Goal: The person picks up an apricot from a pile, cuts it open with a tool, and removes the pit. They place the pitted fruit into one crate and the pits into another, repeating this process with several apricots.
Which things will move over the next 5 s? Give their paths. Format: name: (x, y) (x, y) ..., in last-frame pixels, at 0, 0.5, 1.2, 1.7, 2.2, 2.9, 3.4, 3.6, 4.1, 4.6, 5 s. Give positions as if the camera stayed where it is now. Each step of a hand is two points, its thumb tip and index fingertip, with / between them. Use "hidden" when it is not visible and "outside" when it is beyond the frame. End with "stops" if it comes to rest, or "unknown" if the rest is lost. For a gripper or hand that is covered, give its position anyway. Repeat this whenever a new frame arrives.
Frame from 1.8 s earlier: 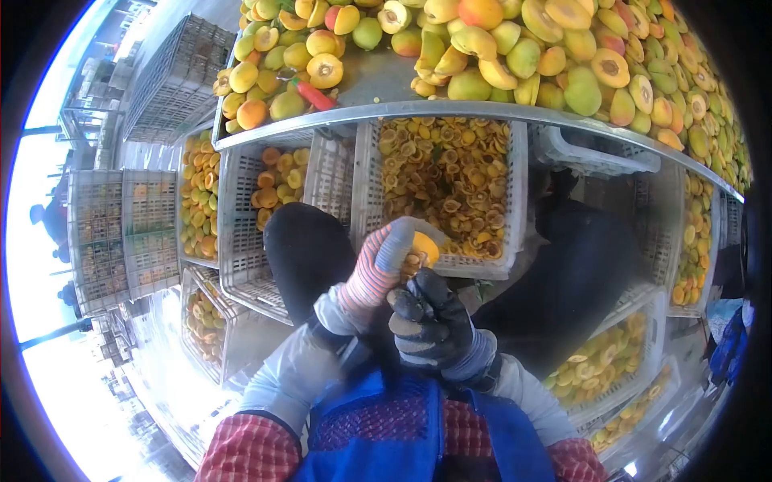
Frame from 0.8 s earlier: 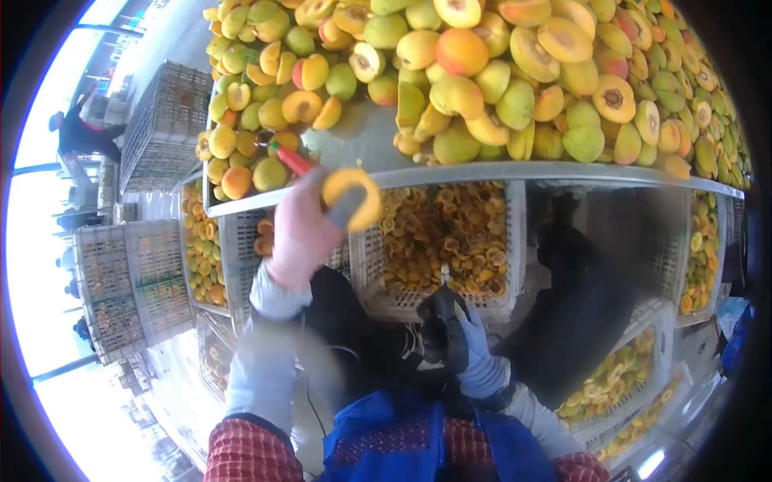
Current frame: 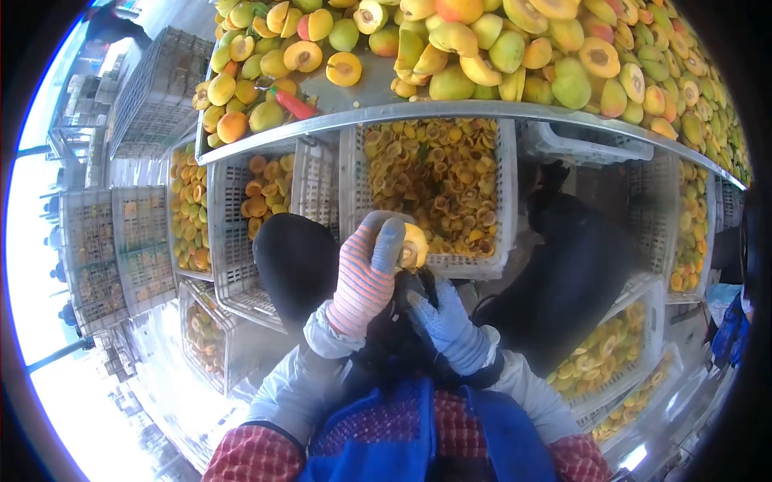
metal pitting tool with dark handle: (410, 282) (405, 288) (405, 295) (403, 293) (408, 296) (414, 278) (429, 226) (417, 217) (406, 268) (412, 286) (406, 287)
yellow apricot half: (408, 247) (402, 255) (403, 263) (400, 267) (412, 271) (239, 212) hidden hidden hidden hidden hidden
yellow apricot half: (344, 69) (344, 69) (344, 69) (344, 69) (344, 69) (344, 69) (364, 62) (402, 171) (399, 235) (415, 251) (404, 254)
apricot pit with pulp: hidden hidden hidden hidden hidden (411, 258) (430, 212) (424, 193) hidden hidden hidden
left hand: (398, 223)/(410, 226) (393, 238)/(396, 234) (409, 242)/(415, 251) (406, 250)/(418, 249) (408, 242)/(430, 251) (245, 202)/(231, 193) (378, 68)/(359, 47) (408, 162)/(407, 156) (371, 221)/(393, 213) (411, 225)/(421, 231) (386, 224)/(414, 245)
right hand: (401, 297)/(407, 282) (405, 298)/(397, 291) (403, 308)/(396, 299) (406, 299)/(398, 323) (416, 286)/(411, 324) (423, 270)/(414, 305) (434, 232)/(411, 262) (435, 225)/(406, 240) (399, 285)/(410, 250) (416, 288)/(401, 287) (416, 271)/(408, 311)

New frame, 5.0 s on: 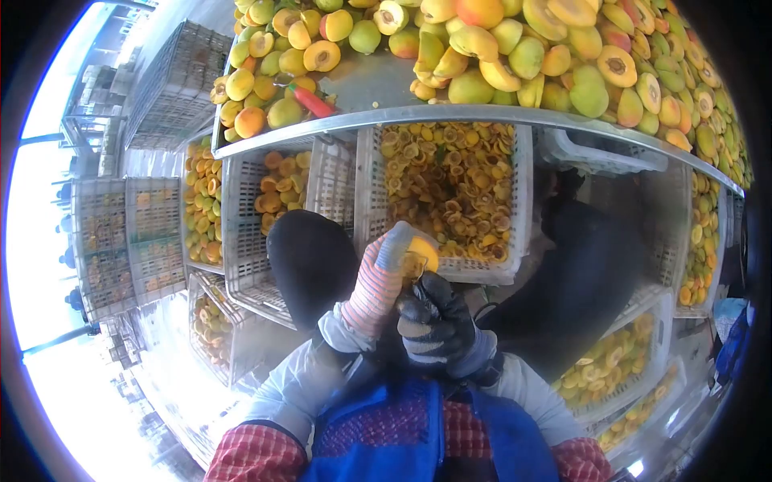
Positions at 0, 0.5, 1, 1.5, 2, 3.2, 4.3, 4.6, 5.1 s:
metal pitting tool with dark handle: (420, 289) (421, 251) (442, 230) (453, 228) (423, 278) (437, 281) (450, 252) (419, 289) (423, 289)
yellow apricot half: (419, 255) (256, 197) hidden hidden hidden hidden hidden hidden hidden
yellow apricot half: (322, 55) (322, 55) (341, 63) (423, 226) (419, 245) (426, 251) (413, 264) (410, 254) (413, 257)
left hand: (402, 225)/(429, 247) (259, 186)/(254, 188) (342, 67)/(325, 49) (404, 207)/(423, 202) (393, 228)/(410, 218) (431, 237)/(431, 231) (423, 256)/(426, 243) (393, 238)/(408, 229) (405, 247)/(412, 234)
right hand: (430, 274)/(421, 313) (431, 247)/(421, 278) (445, 234)/(422, 253) (441, 247)/(433, 233) (416, 297)/(433, 258) (420, 300)/(423, 274) (431, 277)/(444, 239) (414, 301)/(433, 271) (411, 302)/(426, 269)

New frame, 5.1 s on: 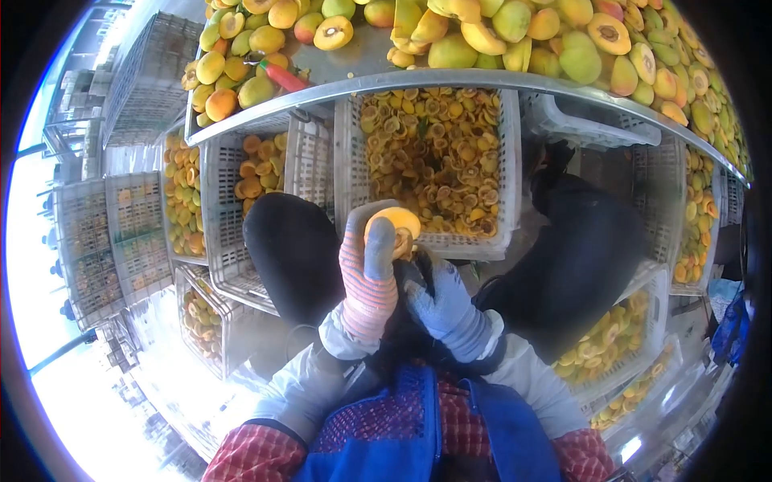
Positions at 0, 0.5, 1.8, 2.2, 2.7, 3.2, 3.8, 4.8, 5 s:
metal pitting tool with dark handle: (408, 268) (407, 270) (407, 259) (407, 264) (407, 266) (407, 264) (409, 265) (406, 251) (394, 250)
yellow apricot half: (394, 233) (394, 234) (394, 231) (401, 231) (401, 235) (403, 232) (407, 234) (258, 255) hidden
left hand: (384, 222)/(392, 208) (381, 217)/(392, 207) (402, 218)/(402, 209) (416, 223)/(413, 211) (417, 229)/(415, 218) (416, 225)/(416, 216) (417, 225)/(423, 216) (224, 254)/(249, 232) (223, 252)/(217, 249)
right hand: (395, 283)/(410, 245) (398, 286)/(417, 241) (411, 273)/(397, 285) (425, 255)/(396, 294) (421, 255)/(409, 292) (418, 254)/(406, 288) (417, 251)/(410, 287) (414, 246)/(400, 284) (405, 250)/(387, 283)

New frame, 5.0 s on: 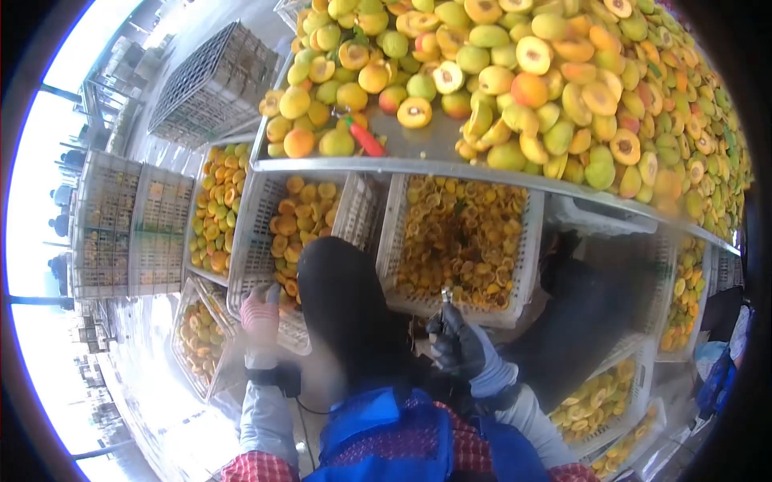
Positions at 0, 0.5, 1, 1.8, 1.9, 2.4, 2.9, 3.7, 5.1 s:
metal pitting tool with dark handle: (446, 306) (473, 272) (468, 287) (456, 321) (456, 322) hidden hidden (397, 332) hidden
yellow apricot half: (415, 112) (422, 107) (471, 255) (456, 294) (450, 294) (429, 300) (415, 306) (402, 302) hidden
left hand: (271, 279)/(263, 275) (427, 117)/(407, 100) (466, 242)/(470, 241) (461, 284)/(457, 284) (451, 285)/(447, 284) (435, 300)/(435, 291) (419, 305)/(424, 301) (401, 294)/(419, 292) (279, 241)/(274, 242)
right hand: (455, 307)/(436, 331) (473, 274)/(456, 283) (466, 299)/(471, 278) (465, 315)/(444, 339) (462, 316)/(443, 340) (455, 322)/(438, 345) (443, 323)/(422, 348) (412, 319)/(394, 350) (450, 284)/(443, 304)

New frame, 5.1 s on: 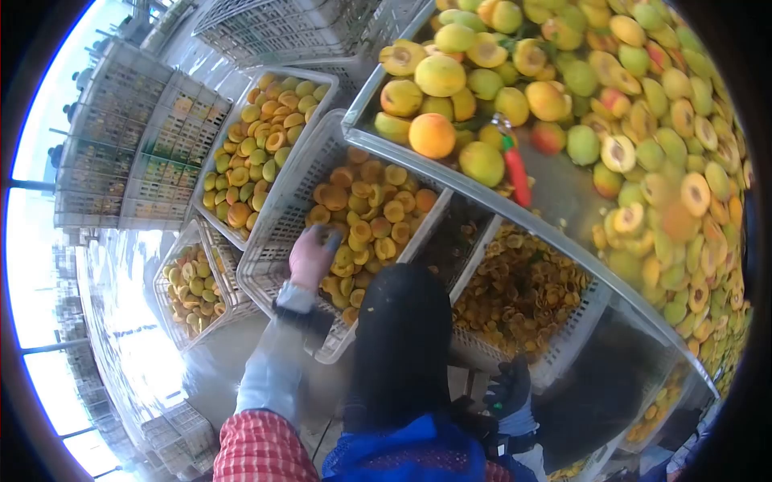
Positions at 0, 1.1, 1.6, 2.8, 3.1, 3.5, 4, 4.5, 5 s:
metal pitting tool with dark handle: hidden hidden hidden hidden (507, 358) (523, 370) (542, 353) (530, 356) (545, 363)
left hand: (340, 235)/(329, 231) (334, 259)/(343, 253) (335, 307)/(327, 293) (365, 303)/(360, 287) (341, 270)/(337, 265) (528, 230)/(513, 214) (735, 234)/(745, 204) (632, 223)/(643, 194) (604, 213)/(600, 178)
right hand: (522, 354)/(509, 372) (514, 341)/(502, 358) (524, 365)/(507, 375) (510, 349)/(495, 360) (508, 359)/(494, 356) (528, 374)/(507, 376) (550, 355)/(528, 354) (531, 361)/(524, 353) (546, 369)/(532, 365)

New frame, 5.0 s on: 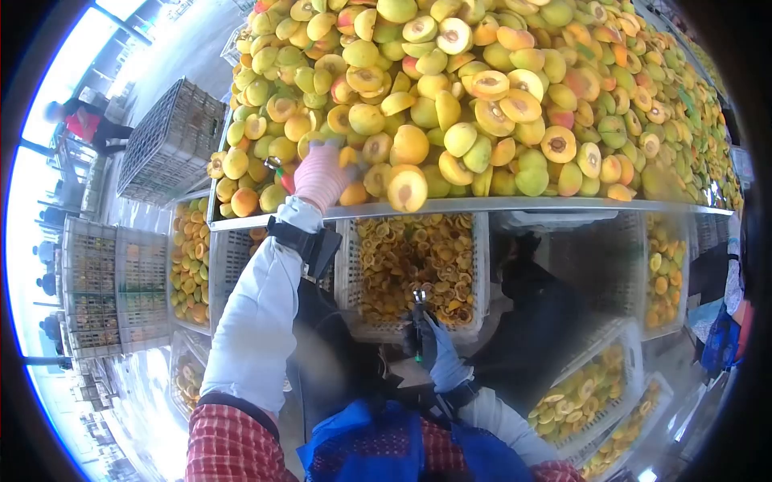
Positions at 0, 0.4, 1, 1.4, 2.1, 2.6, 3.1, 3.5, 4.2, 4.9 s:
metal pitting tool with dark handle: (420, 308) (422, 299) (391, 341) (389, 355) (395, 361) (396, 366) (395, 363) (392, 366) (396, 370) (429, 347)
yellow apricot half: (349, 159) (365, 258) (380, 317) (384, 329) (394, 339) (394, 340) (395, 334) (394, 338) (397, 343) (392, 318)
left hand: (356, 169)/(341, 150) (369, 253)/(357, 236) (365, 310)/(384, 297) (371, 312)/(386, 312) (391, 321)/(396, 325) (396, 329)/(405, 323) (400, 326)/(398, 319) (399, 331)/(401, 327) (396, 326)/(410, 332) (376, 295)/(399, 308)
right hand: (421, 313)/(408, 316) (426, 313)/(413, 299) (388, 354)/(393, 334) (382, 367)/(388, 347) (394, 372)/(393, 351) (409, 354)/(396, 387) (406, 350)/(393, 380) (401, 354)/(393, 384) (402, 355)/(397, 386) (435, 336)/(420, 366)

